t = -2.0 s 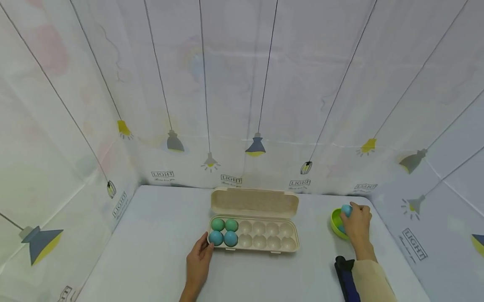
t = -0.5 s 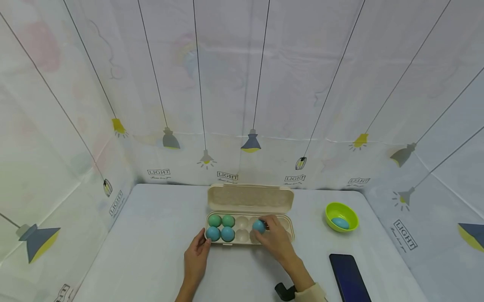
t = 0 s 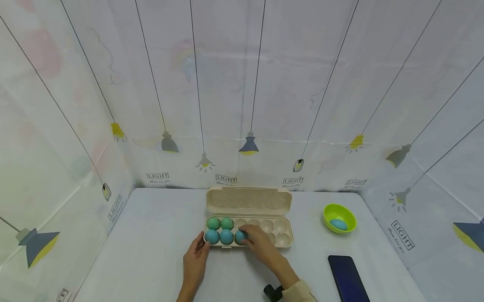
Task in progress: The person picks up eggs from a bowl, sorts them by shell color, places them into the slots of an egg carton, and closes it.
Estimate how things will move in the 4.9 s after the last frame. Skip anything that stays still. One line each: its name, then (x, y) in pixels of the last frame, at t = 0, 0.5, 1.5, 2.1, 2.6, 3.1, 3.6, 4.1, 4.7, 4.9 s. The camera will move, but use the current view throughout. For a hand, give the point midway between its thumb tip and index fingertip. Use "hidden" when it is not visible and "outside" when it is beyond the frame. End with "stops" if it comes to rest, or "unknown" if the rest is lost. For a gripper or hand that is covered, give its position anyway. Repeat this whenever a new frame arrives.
right hand: (247, 233) (246, 234) (266, 224) (302, 209) (325, 207) (338, 207) (337, 212) (339, 216) stops

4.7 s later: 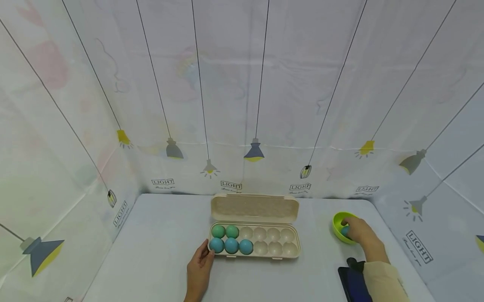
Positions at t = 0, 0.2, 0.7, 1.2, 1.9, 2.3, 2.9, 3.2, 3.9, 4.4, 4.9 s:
blue egg: (346, 232) (345, 230) (345, 229) (346, 218) (294, 227) (268, 241) (260, 245) stops
left hand: (218, 242) (217, 243) (218, 242) (218, 242) (218, 242) (217, 242) (217, 242) (217, 242) (217, 242) (214, 240) (212, 205)
right hand: (349, 226) (349, 224) (351, 223) (349, 215) (298, 224) (273, 237) (265, 241) (265, 242) (281, 212) (298, 191) (296, 195)

